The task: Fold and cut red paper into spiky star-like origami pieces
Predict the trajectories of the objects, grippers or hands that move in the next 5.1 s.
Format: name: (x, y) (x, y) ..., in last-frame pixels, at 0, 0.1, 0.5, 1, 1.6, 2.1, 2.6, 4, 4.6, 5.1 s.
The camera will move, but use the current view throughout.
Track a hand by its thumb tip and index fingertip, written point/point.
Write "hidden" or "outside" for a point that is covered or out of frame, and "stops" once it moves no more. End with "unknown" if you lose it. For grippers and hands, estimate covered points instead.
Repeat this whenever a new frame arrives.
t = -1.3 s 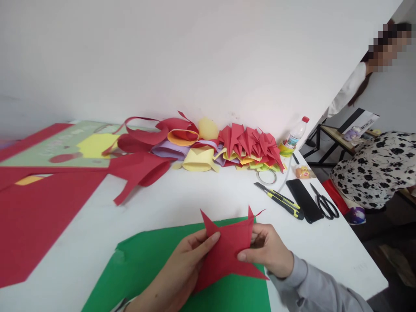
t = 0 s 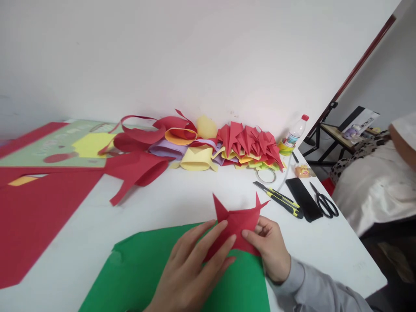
spiky red origami paper: (236, 229) (237, 230) (238, 235) (239, 235) (237, 242) (237, 241) (241, 240) (239, 249) (231, 266) (231, 275)
left hand: (219, 252)/(231, 237) (223, 251)/(232, 234) (227, 254)/(232, 224) (227, 255)/(237, 229) (239, 252)/(244, 254) (236, 245)/(237, 259) (237, 251)/(233, 266) (238, 256)/(231, 275) (230, 259)/(223, 263) (230, 264)/(221, 272)
right hand: (243, 231)/(241, 224) (239, 239)/(236, 228) (231, 250)/(229, 243) (233, 251)/(227, 249) (233, 249)/(249, 217) (239, 239)/(241, 223) (244, 234)/(240, 232) (244, 236)/(252, 243) (249, 227)/(246, 223) (245, 243)/(243, 238)

